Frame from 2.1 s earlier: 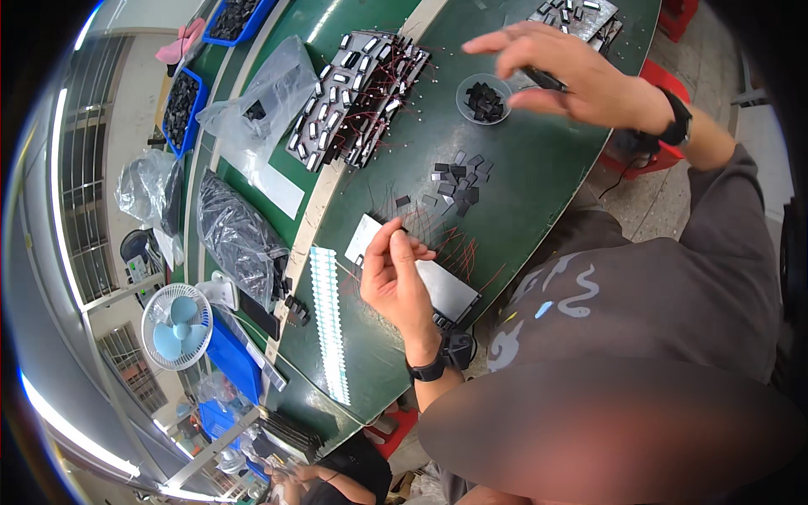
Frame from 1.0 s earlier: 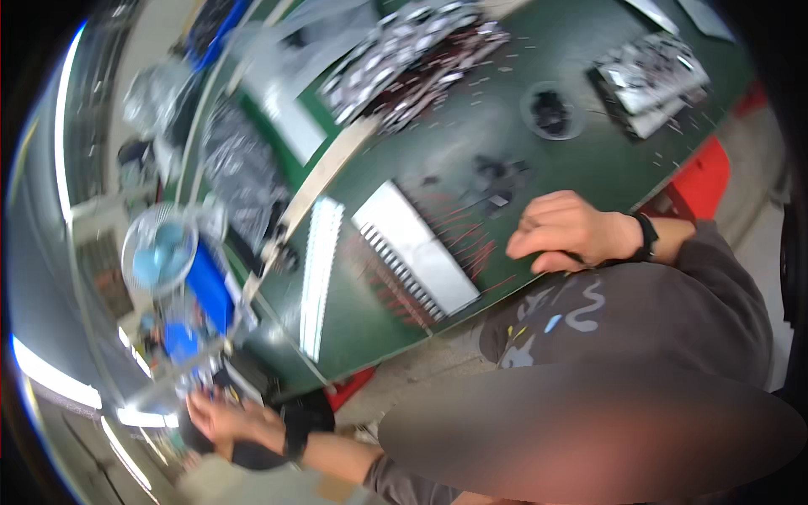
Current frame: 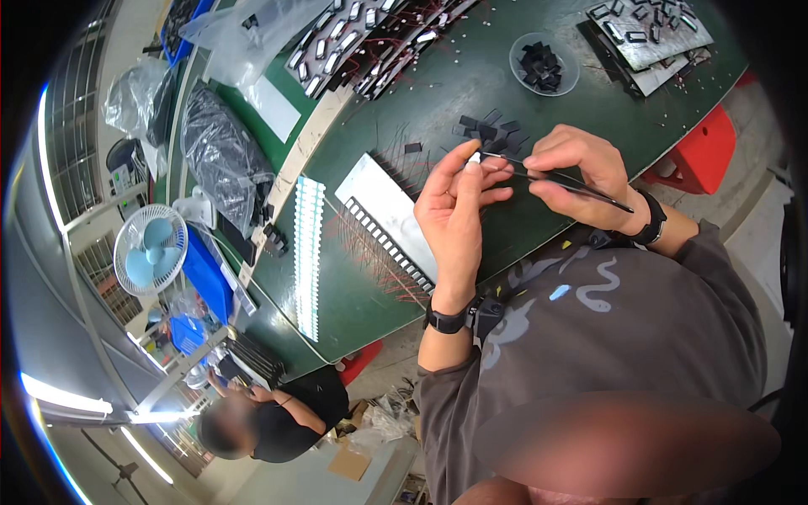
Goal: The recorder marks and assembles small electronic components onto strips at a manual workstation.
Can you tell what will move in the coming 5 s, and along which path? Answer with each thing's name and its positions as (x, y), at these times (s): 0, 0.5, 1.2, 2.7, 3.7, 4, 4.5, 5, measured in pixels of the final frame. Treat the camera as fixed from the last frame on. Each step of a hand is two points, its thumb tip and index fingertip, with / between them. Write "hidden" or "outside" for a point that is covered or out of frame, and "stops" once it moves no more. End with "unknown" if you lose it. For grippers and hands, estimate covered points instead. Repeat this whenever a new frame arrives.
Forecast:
black tweezers: (562, 181) (551, 180) (553, 188) (579, 136) (475, 11) (470, 18) (505, 21) (505, 21)
small black wired component: (476, 157) (469, 162) (475, 167) (390, 231) (417, 219) (390, 238) (452, 220) (511, 204)
pile of small black rectangular pads: (490, 134) (490, 134) (490, 134) (490, 134) (490, 134) (490, 134) (478, 149) (487, 152)
small white backing paper: (475, 158) (471, 161) (476, 166) (448, 220) stops
left hand: (467, 166)/(470, 144) (466, 171)/(464, 142) (472, 174)/(468, 144) (382, 232)/(383, 214) (409, 227)/(408, 210) (386, 245)/(386, 232) (504, 202)/(504, 188) (501, 225)/(496, 211)
right hand: (536, 188)/(533, 170) (521, 178)/(518, 166) (524, 184)/(518, 179) (607, 150)/(573, 139) (503, 8)/outside (504, 18)/(499, 8) (526, 162)/(482, 136) (467, 169)/(424, 147)

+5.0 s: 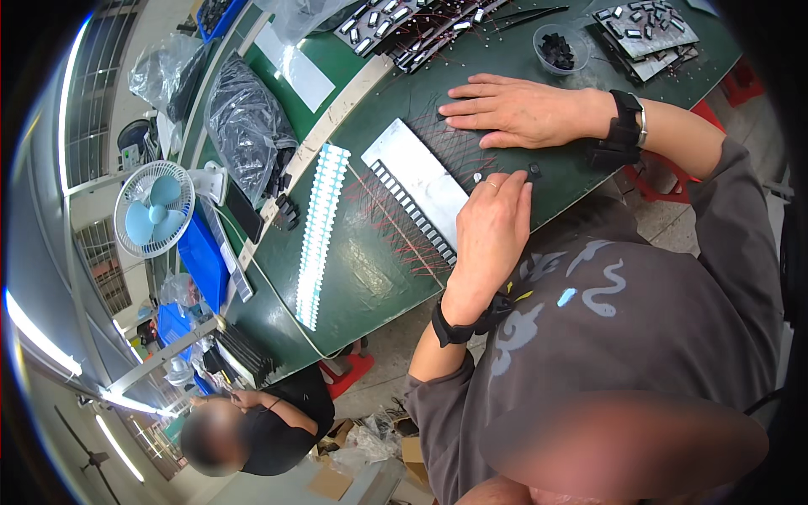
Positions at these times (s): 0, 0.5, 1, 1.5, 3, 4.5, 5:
small black wired component: (534, 169) (534, 169) (534, 169) (495, 162) hidden hidden hidden
pile of small black rectangular pads: (514, 122) (522, 124) (536, 110) (536, 110) (543, 104) (568, 226) (568, 225)
left hand: (525, 189)/(520, 177) (494, 155)/(488, 137) (510, 131)/(504, 112) (512, 183)/(511, 170) (526, 132)/(520, 110) (555, 195)/(554, 169) (571, 251)/(577, 224)
right hand: (492, 142)/(455, 118) (560, 141)/(528, 105) (582, 207)/(567, 225) (565, 211)/(552, 236) (559, 215)/(546, 244) (543, 197)/(531, 220) (543, 195)/(532, 216)

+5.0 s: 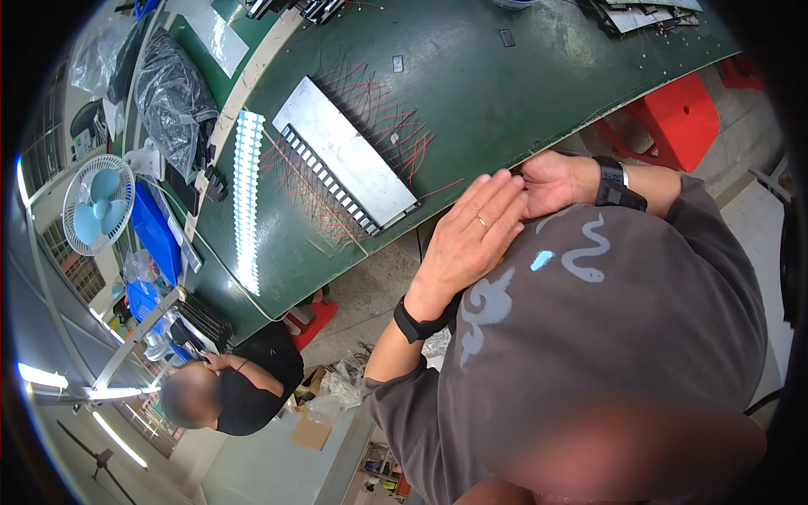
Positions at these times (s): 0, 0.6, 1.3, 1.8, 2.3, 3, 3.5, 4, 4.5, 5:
pile of small black rectangular pads: (512, 191) (515, 188) (538, 196) outside hidden hidden hidden hidden hidden hidden
left hand: (513, 221)/(521, 192) (528, 130)/(527, 82) (432, 232)/(435, 218) (318, 221)/(314, 211) (312, 219)/(309, 206) (307, 223)/(302, 208) (296, 231)/(290, 217) (295, 222)/(289, 209) (306, 237)/(298, 226) (340, 232)/(334, 224)
right hand: (487, 152)/(472, 176) (490, 169)/(473, 192) (514, 169)/(506, 188) outside unknown

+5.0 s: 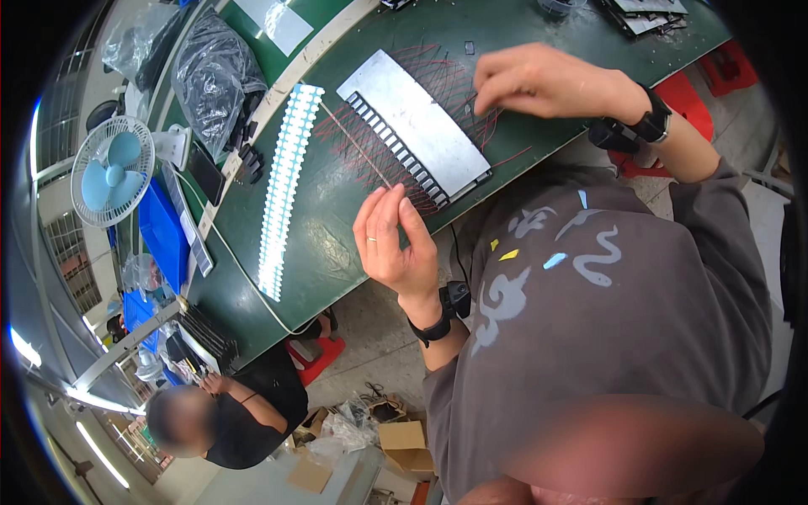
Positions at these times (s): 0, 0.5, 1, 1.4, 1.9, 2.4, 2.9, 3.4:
metal plate with one row of wired components: (414, 128) (412, 127) (413, 124) (339, 94) (423, 115) (516, 111) (545, 118) (543, 95)
left hand: (402, 203)/(399, 191) (450, 205)/(441, 193) (459, 204)/(449, 189) (389, 228)/(372, 207) (330, 120)/(349, 110) (465, 70)/(473, 86) (512, 56)/(501, 51) (490, 46)/(483, 45)
right hand: (503, 95)/(487, 93) (407, 64)/(379, 55) (368, 60)/(357, 58) outside/(357, 3) (536, 172)/(505, 147) (568, 52)/(555, 47) (542, 56)/(522, 24) (543, 46)/(524, 12)

